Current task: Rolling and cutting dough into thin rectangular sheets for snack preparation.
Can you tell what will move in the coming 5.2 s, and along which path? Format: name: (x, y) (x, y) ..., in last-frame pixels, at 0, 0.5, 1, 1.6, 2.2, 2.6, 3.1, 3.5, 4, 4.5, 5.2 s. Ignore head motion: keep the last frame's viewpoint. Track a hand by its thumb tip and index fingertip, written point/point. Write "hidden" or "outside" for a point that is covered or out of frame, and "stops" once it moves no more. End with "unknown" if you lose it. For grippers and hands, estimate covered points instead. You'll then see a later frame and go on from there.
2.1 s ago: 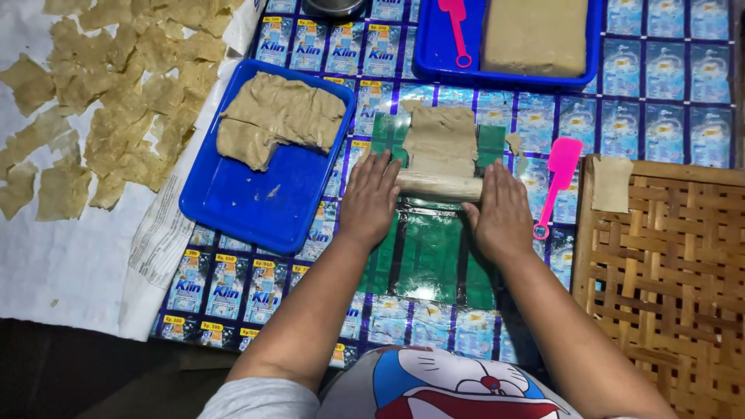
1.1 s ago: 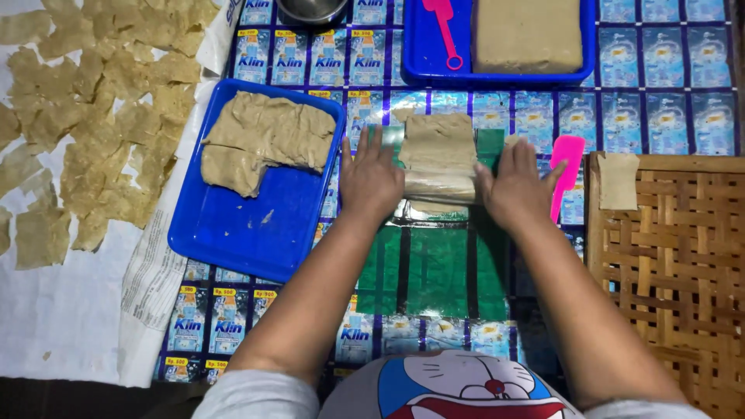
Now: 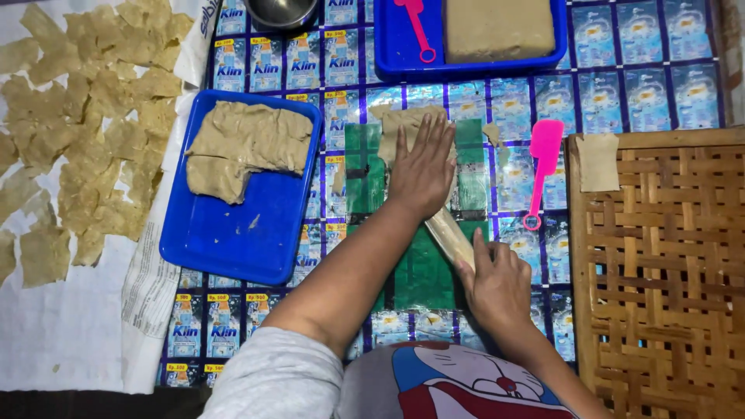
wooden rolling pin: (446, 233) (424, 181) (409, 192) (412, 196) (411, 180) (414, 150) (411, 192) (412, 189) (420, 163) (410, 166) (354, 151)
pink plastic spatula: (542, 166) (542, 166) (542, 166) (542, 166) (542, 166) (542, 166) (542, 166) (542, 166) (545, 156) (547, 148) (468, 229)
left hand: (455, 159)/(452, 127) (379, 139)/(366, 106) (364, 176)/(357, 148) (368, 185)/(362, 156) (378, 163)/(370, 138) (374, 109)/(357, 73) (377, 199)/(366, 168) (383, 194)/(364, 162) (381, 136)/(358, 111) (386, 215)/(362, 191) (361, 210)/(349, 186)
right hand: (459, 263)/(476, 233) (470, 204)/(467, 174) (435, 191)/(452, 150) (442, 195)/(463, 156) (439, 166)/(464, 132) (440, 102)/(460, 60) (443, 202)/(463, 158) (444, 190)/(465, 148) (506, 114)/(518, 98) (545, 166)/(558, 158) (465, 242)/(475, 243)

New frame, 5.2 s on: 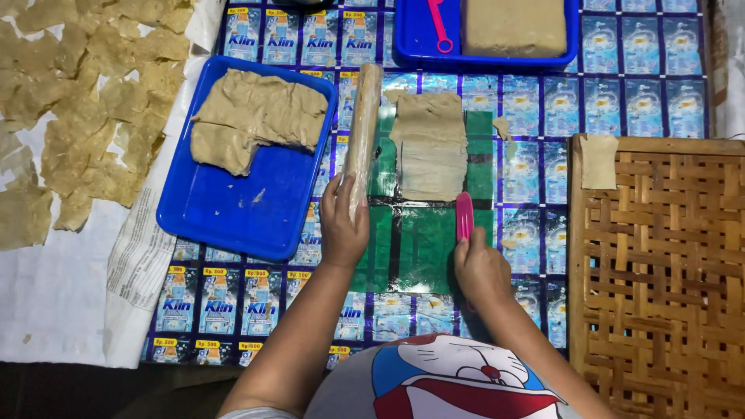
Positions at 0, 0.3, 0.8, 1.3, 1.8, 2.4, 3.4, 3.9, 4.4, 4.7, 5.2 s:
pink plastic spatula: (464, 229) (463, 228) (462, 206) (503, 173) (514, 166) (481, 163) (428, 231) (411, 242) (406, 230) (406, 219) (426, 187)
right hand: (462, 242)/(471, 244) (460, 241)/(468, 242) (461, 218)/(468, 218) (509, 196)/(513, 186) (519, 169)/(519, 171) (484, 163)/(489, 171) (427, 241)/(440, 238) (409, 247)/(419, 241) (405, 236)/(415, 227) (405, 222)/(415, 215) (425, 200)/(435, 194)

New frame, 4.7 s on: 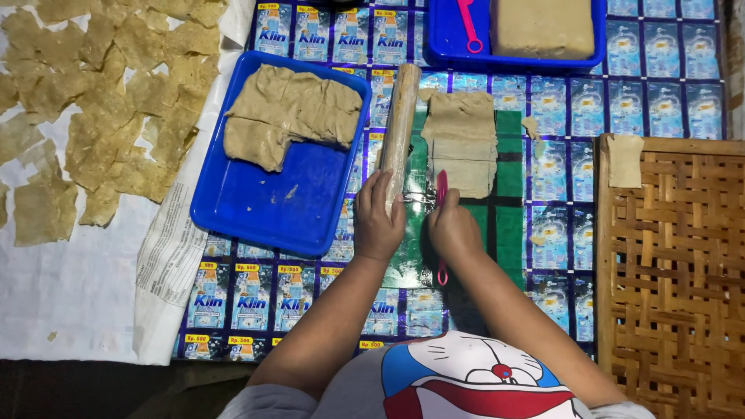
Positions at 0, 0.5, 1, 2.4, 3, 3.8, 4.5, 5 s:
pink plastic spatula: (442, 207) (466, 175) (539, 188) (532, 204) (531, 158) (478, 231) (464, 237) (471, 231)
right hand: (439, 211)/(449, 204) (463, 189)/(472, 183) (541, 197)/(540, 191) (531, 212)/(525, 194) (522, 153)/(530, 160) (482, 243)/(484, 239) (467, 246)/(469, 244) (466, 242)/(469, 243)

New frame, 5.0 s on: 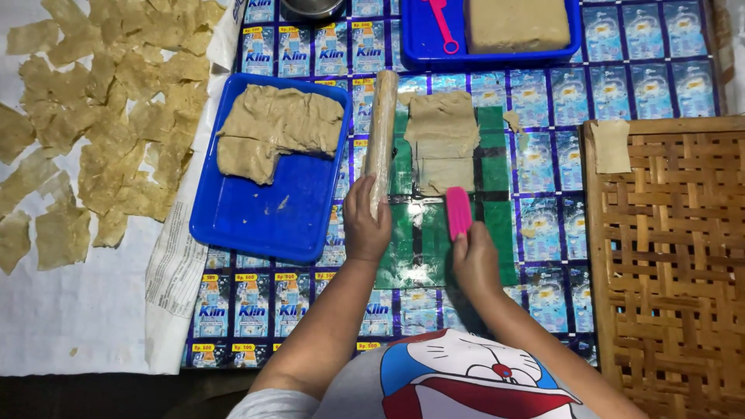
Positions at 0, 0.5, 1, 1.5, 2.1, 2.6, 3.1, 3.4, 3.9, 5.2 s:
wooden rolling pin: (381, 143) (381, 144) (379, 142) (371, 131) stops
pink plastic spatula: (461, 225) (458, 222) (499, 194) (486, 190) (485, 182) (505, 205) (527, 230) stops
thin rectangular dough piece: (446, 175) (446, 175) (446, 175) (456, 168) (441, 166) (502, 176) (592, 172) (657, 150) (659, 148) (655, 132)
left hand: (383, 200)/(374, 177) (386, 199)/(376, 177) (387, 203)/(378, 177) (453, 170)/(458, 167) (439, 158)/(433, 158) (498, 159)/(503, 150) (583, 151)/(591, 144) (652, 122)/(666, 118) (660, 121)/(670, 117) (691, 115)/(706, 78)
right hand: (460, 238)/(463, 239) (457, 235)/(462, 233) (497, 202)/(495, 208) (474, 200)/(477, 209) (481, 207)/(493, 196) (539, 166)/(507, 160) (637, 185)/(635, 174) (690, 164)/(701, 148) (692, 166)/(710, 148) (681, 200)/(697, 183)

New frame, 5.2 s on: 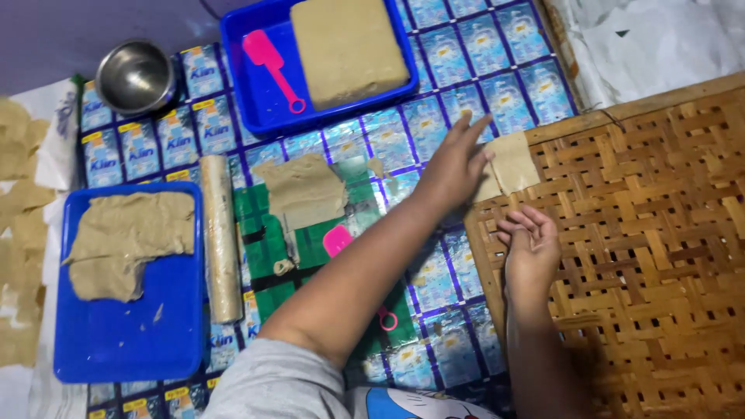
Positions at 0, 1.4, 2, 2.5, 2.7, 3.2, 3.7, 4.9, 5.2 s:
wooden rolling pin: (221, 239) (221, 239) (221, 239) (221, 239) (221, 239) (221, 239) (200, 211) (272, 173) (270, 181)
pink plastic spatula: (349, 258) (316, 236) (315, 208) (297, 241) (309, 231) (342, 213) (398, 220) (332, 265) (332, 265)
left hand: (489, 155)/(490, 118) (239, 300)/(236, 282) (239, 300)/(237, 282) (243, 300)/(242, 281) (242, 303)/(240, 283) (246, 295)/(218, 272) (245, 265)/(204, 243) (241, 178)/(232, 170) (232, 176)/(226, 180)
right hand: (516, 229)/(526, 208) (335, 246)/(332, 232) (346, 229)/(336, 209) (332, 248)/(316, 232) (329, 240)/(329, 232) (366, 227)/(364, 215) (414, 234)/(419, 213) (315, 178)/(322, 146) (308, 181)/(329, 156)

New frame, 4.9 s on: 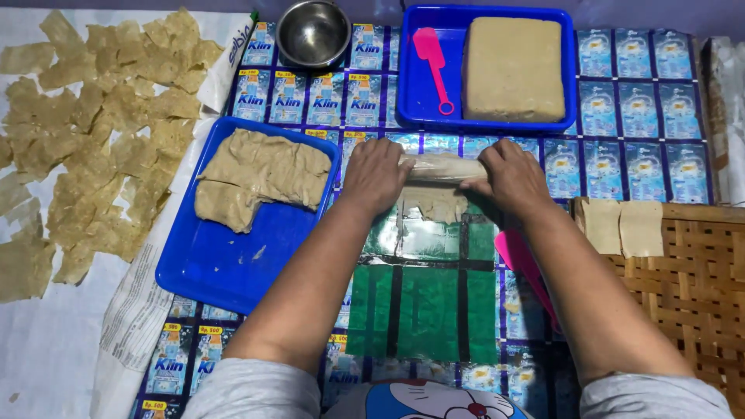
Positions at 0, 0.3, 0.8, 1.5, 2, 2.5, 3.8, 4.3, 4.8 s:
wooden rolling pin: (442, 170) (439, 177) (432, 196) (429, 211) (432, 225) (431, 231) (433, 238) (430, 249) (426, 241)
left hand: (410, 165)/(399, 156) (406, 161)/(393, 162) (399, 182)/(388, 183) (394, 191)/(388, 161) (393, 200)/(385, 167) (394, 216)/(387, 186) (395, 220)/(397, 186) (390, 239)/(389, 209) (392, 216)/(387, 189)
right hand: (467, 188)/(484, 162) (459, 188)/(484, 173) (453, 208)/(480, 192) (460, 181)/(472, 151) (469, 196)/(484, 168) (467, 213)/(478, 185) (464, 260)/(471, 222) (460, 251)/(479, 220) (458, 227)/(481, 201)

